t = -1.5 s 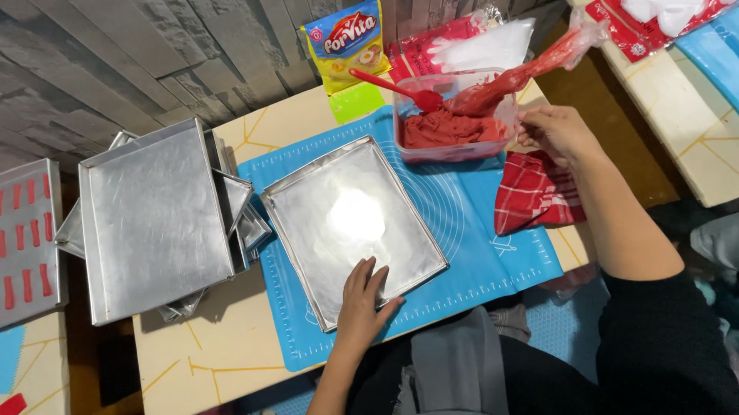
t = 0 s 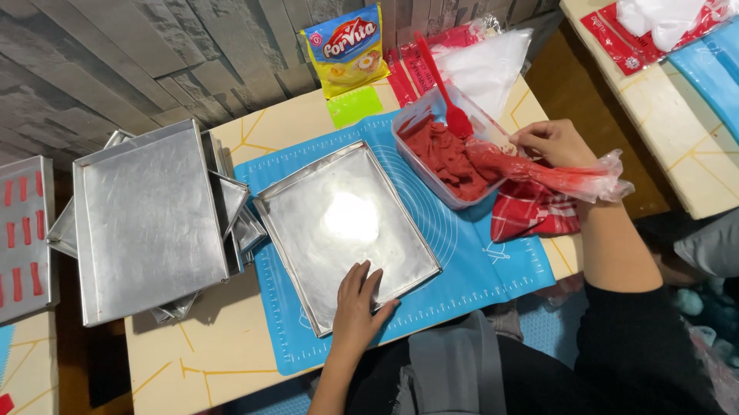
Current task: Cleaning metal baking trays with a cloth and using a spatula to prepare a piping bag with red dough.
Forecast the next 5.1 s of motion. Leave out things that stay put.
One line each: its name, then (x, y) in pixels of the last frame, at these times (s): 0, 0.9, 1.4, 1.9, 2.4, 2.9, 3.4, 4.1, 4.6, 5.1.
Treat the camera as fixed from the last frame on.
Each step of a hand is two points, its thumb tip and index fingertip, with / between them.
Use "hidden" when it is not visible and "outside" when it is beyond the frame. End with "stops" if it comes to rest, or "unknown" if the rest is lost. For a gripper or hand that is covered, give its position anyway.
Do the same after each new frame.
piping bag with red dough: (543, 175) (522, 147) (521, 142) (540, 136) (426, 214) (394, 225) (388, 230) (369, 234) (373, 231) (384, 230)
left hand: (396, 301)/(382, 270) (416, 296)/(418, 284) outside unknown
right hand: (512, 138)/(511, 147) (539, 131)/(532, 137) (533, 124)/(524, 129) (557, 119)/(550, 123) (453, 216)/(439, 215) (436, 222)/(430, 228) (438, 216)/(428, 248) (427, 230)/(429, 262) (411, 253)/(422, 226) (409, 233)/(416, 222)

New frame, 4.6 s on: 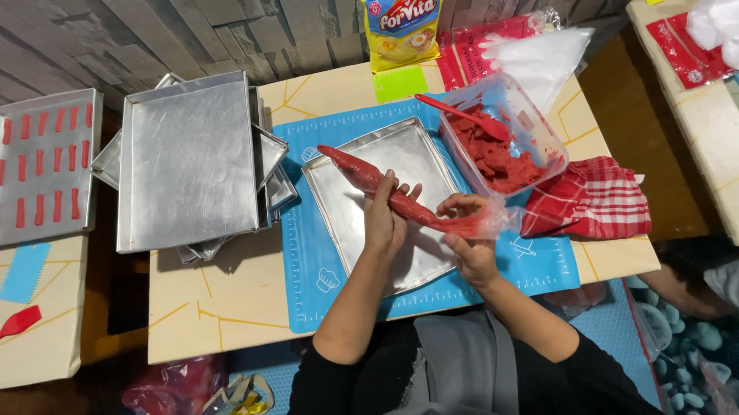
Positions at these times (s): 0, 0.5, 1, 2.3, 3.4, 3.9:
piping bag with red dough: (406, 206) (414, 210) (422, 207) (418, 209) (416, 222) (420, 223)
left hand: (391, 173)/(386, 177) (397, 195)/(392, 195) (425, 229)/(421, 224) (415, 216)/(417, 218) (422, 221)/(419, 220) (418, 227)/(421, 228)
right hand: (444, 231)/(458, 207) (440, 215)/(447, 205) (445, 215)/(455, 209) (440, 210)/(452, 214) (435, 216)/(438, 212) (445, 221)/(450, 214)

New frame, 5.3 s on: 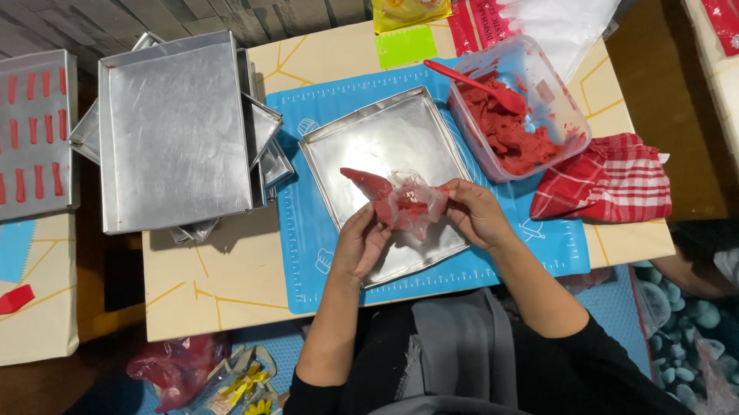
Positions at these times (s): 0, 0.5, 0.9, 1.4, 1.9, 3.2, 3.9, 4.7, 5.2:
piping bag with red dough: (401, 201) (408, 204) (405, 207) (404, 198) (404, 190) (419, 165) (409, 175) (400, 179) (406, 176)
red spatula: (478, 86) (478, 86) (478, 86) (478, 86) (478, 86) (572, 108) (427, 213) (436, 191) (463, 179)
left hand: (376, 206)/(385, 202) (383, 206)/(387, 196) (365, 192)/(366, 192) (371, 209)/(374, 209) (373, 218)/(356, 205) (395, 184)/(395, 179) (384, 218)/(385, 217) (377, 172)/(378, 173) (378, 165)/(372, 167)
right hand: (449, 192)/(443, 195) (444, 190)/(433, 183) (432, 192)/(416, 202) (426, 180)/(421, 180) (434, 165)/(427, 162) (620, 98)/(608, 101) (427, 231)/(425, 227) (440, 196)/(437, 195) (479, 170)/(486, 168)

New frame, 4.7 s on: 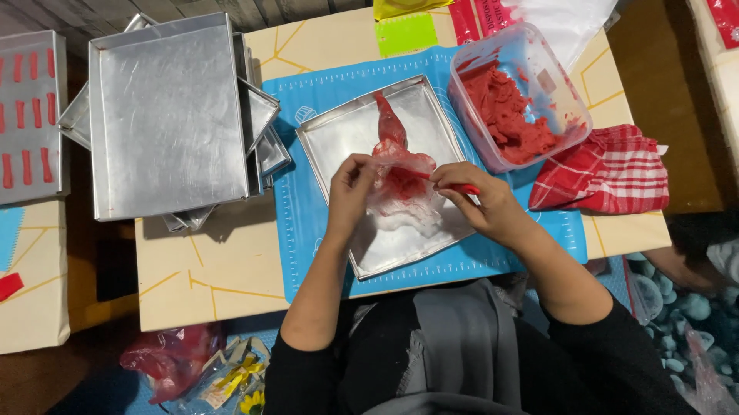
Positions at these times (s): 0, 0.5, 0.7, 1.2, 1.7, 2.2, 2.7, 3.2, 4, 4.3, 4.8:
piping bag with red dough: (400, 171) (406, 169) (411, 159) (409, 170) (415, 170) (408, 173) (409, 172) (401, 180) (413, 174) (414, 176) (388, 167)
red spatula: (436, 182) (463, 171) (465, 159) (440, 179) (440, 180) (458, 194) (423, 213) (434, 197) (448, 188) (447, 188) (432, 190)
left hand: (376, 163)/(377, 165) (378, 156)/(372, 159) (405, 181)/(397, 188) (373, 153)/(387, 167) (381, 138)/(419, 153) (374, 147)/(404, 142) (387, 210)/(397, 222) (385, 225)/(394, 246) (420, 202)/(409, 176) (416, 211)/(402, 183) (363, 138)/(363, 136)
right hand: (440, 188)/(438, 187) (480, 162)/(487, 160) (475, 153)/(484, 154) (472, 194)/(458, 190) (474, 198)/(461, 193) (499, 221)/(486, 207) (457, 241)/(438, 221) (452, 212)/(437, 198) (460, 205)/(445, 187) (461, 203)/(446, 189) (454, 208)/(437, 196)

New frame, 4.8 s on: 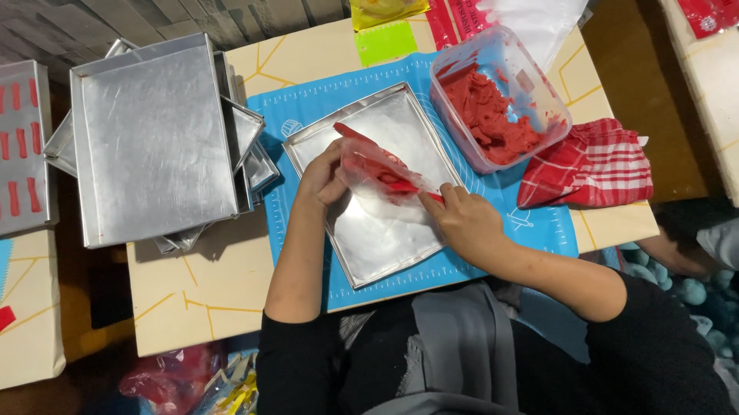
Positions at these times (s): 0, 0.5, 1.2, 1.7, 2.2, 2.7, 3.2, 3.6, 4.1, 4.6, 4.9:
piping bag with red dough: (376, 171) (395, 181) (394, 175) (390, 176) (387, 181) (387, 183) (380, 179) (378, 186) (365, 187) (372, 180) (376, 179)
red spatula: (420, 191) (419, 181) (439, 193) (429, 216) (417, 202) (420, 180) (412, 191) (416, 212) stops
left hand: (349, 143)/(349, 142) (370, 146)/(403, 165) (367, 172)/(373, 163) (416, 227)/(410, 250) (395, 245)/(399, 262) (382, 253)/(376, 258) (366, 142)/(369, 146) (355, 181)/(358, 183) (342, 172)/(344, 174) (337, 166)/(346, 171) (339, 170)/(352, 176)
right hand: (443, 208)/(426, 196) (450, 190)/(432, 183) (479, 208)/(462, 196) (466, 240)/(443, 226) (448, 219)/(430, 208) (444, 193)/(428, 181) (440, 205)/(422, 192) (411, 174)/(404, 166) (399, 184)/(396, 187) (417, 163)/(416, 167) (425, 151)/(421, 151)

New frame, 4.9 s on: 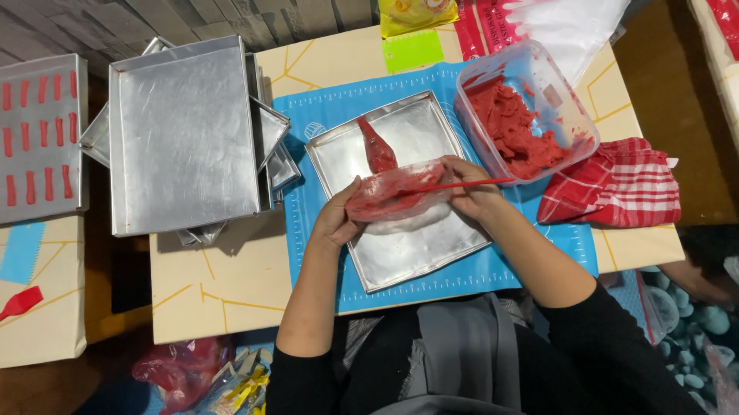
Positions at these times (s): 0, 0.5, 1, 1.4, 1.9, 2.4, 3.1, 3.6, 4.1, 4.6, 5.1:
piping bag with red dough: (395, 188) (400, 199) (395, 181) (402, 183) (404, 188) (403, 190) (406, 195) (395, 173) (409, 185) (405, 193) (400, 187)
red spatula: (455, 186) (447, 210) (435, 208) (442, 206) (441, 209) (452, 204) (433, 197) (435, 195) (441, 187) (429, 174) (427, 180)
left hand: (360, 178)/(372, 183) (400, 179)/(401, 184) (385, 141)/(387, 139) (395, 150)/(397, 151) (397, 150)/(403, 154) (404, 144)/(407, 151) (423, 156)/(427, 161) (385, 124)/(389, 125) (407, 132)/(411, 137) (416, 151)/(422, 157) (399, 151)/(407, 153)
right hand: (445, 163)/(442, 163) (461, 226)/(459, 195) (463, 229)/(450, 216) (469, 224)/(457, 214) (469, 223)/(460, 217) (494, 221)/(478, 210) (457, 216)/(439, 200) (462, 213)/(446, 202) (478, 211)/(458, 195) (454, 192)/(438, 178) (443, 193)/(429, 180)

